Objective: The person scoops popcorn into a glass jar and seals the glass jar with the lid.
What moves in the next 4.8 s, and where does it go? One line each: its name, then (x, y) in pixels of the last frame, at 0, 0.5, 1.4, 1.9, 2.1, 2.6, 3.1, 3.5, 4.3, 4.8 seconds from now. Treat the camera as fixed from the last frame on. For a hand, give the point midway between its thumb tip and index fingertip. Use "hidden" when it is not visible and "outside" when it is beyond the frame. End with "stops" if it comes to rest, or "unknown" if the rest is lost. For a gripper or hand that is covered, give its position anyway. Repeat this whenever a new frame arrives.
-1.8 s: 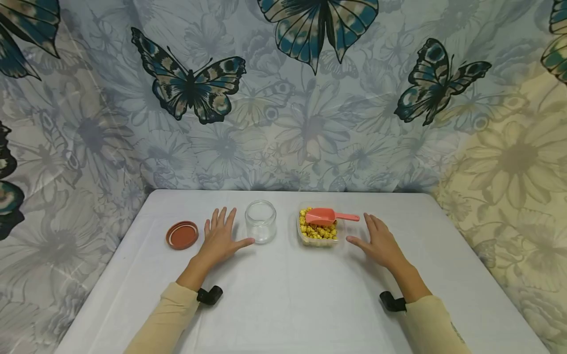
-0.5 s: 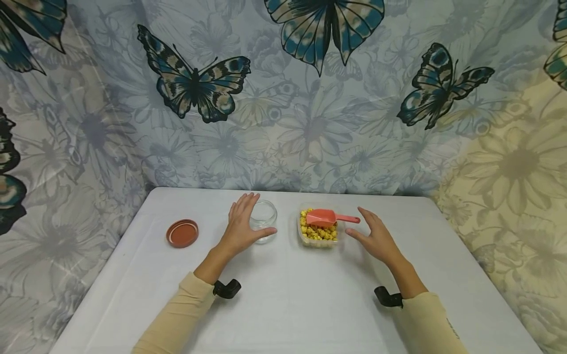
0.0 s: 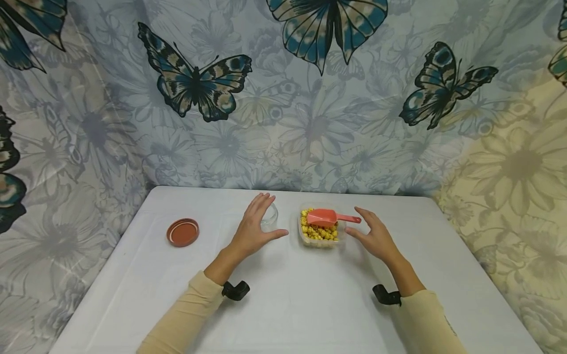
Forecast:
red plastic scoop: (327, 217) (327, 217) (327, 216) (327, 217) (327, 217) (329, 218) (346, 211) (347, 214) (339, 225) (338, 223)
left hand: (288, 215) (306, 224) (313, 225) stops
right hand: (358, 218) (360, 218) (364, 214) (364, 216) (364, 218) (365, 218) (378, 197) (367, 192) (371, 212) (369, 215)

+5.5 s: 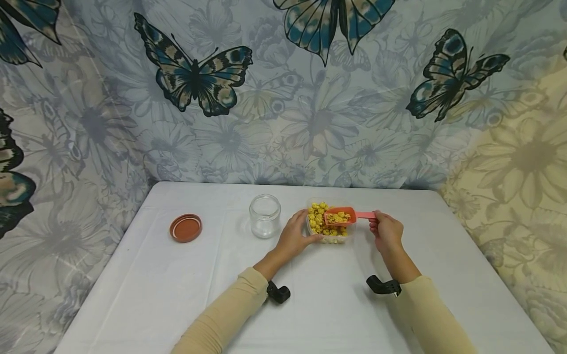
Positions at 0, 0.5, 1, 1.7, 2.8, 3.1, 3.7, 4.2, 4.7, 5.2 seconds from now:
red plastic scoop: (346, 216) (345, 216) (345, 216) (345, 215) (343, 207) (340, 205) (335, 197) (324, 195) (313, 192) (302, 192)
left hand: (323, 223) (324, 223) (323, 223) (323, 223) (321, 217) (320, 213) (317, 203) (305, 197) (290, 196) (279, 198)
right hand: (384, 211) (383, 210) (382, 209) (383, 208) (381, 200) (379, 197) (373, 189) (363, 186) (352, 183) (341, 182)

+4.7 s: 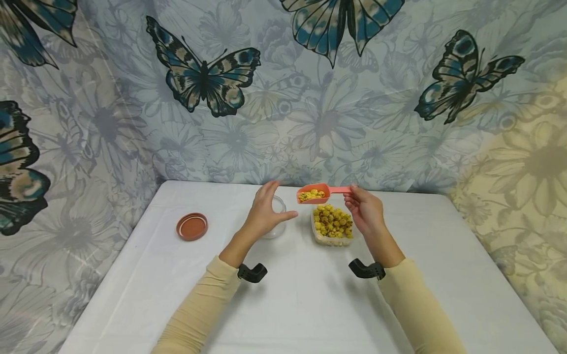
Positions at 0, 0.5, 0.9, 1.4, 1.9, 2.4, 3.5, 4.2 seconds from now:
red plastic scoop: (319, 194) (308, 193) (305, 195) (301, 195) (298, 194) stops
left hand: (295, 197) (284, 198) (278, 205) (275, 210) stops
right hand: (358, 185) (347, 184) (342, 186) (338, 185) (334, 179) (321, 172) (322, 172) (326, 174)

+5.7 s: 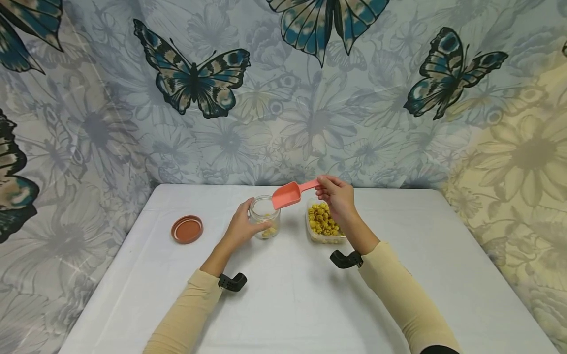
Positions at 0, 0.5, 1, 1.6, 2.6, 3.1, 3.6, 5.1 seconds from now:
red plastic scoop: (291, 194) (296, 192) (306, 189) (318, 190) (331, 192) (336, 193) (340, 196) (337, 202)
left hand: (269, 210) (270, 207) (274, 203) (281, 201) (300, 204) (310, 210) (316, 217) (321, 222)
right hand: (326, 176) (333, 176) (344, 174) (357, 176) (370, 177) (373, 177) (376, 177) (359, 180)

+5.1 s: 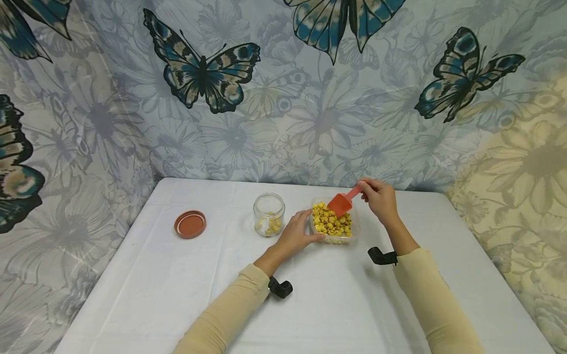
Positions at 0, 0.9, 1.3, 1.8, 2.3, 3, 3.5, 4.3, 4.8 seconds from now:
red plastic scoop: (343, 203) (344, 205) (345, 212) (342, 216) (341, 214) (340, 214) (342, 212) stops
right hand: (367, 181) (366, 185) (373, 195) (374, 209) (372, 205) (374, 209) (378, 210) (384, 209) (384, 209)

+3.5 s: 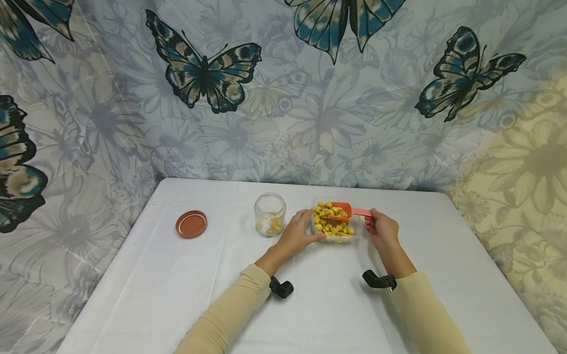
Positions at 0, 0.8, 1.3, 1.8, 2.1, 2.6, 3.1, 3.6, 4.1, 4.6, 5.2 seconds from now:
red plastic scoop: (343, 211) (348, 211) (347, 212) (347, 212) (348, 211) (347, 212) (347, 210) (346, 207) (345, 205) (343, 201) (338, 197)
right hand: (379, 209) (385, 208) (385, 208) (385, 208) (386, 207) (385, 207) (385, 206) (384, 204) (384, 200) (382, 195) (377, 190)

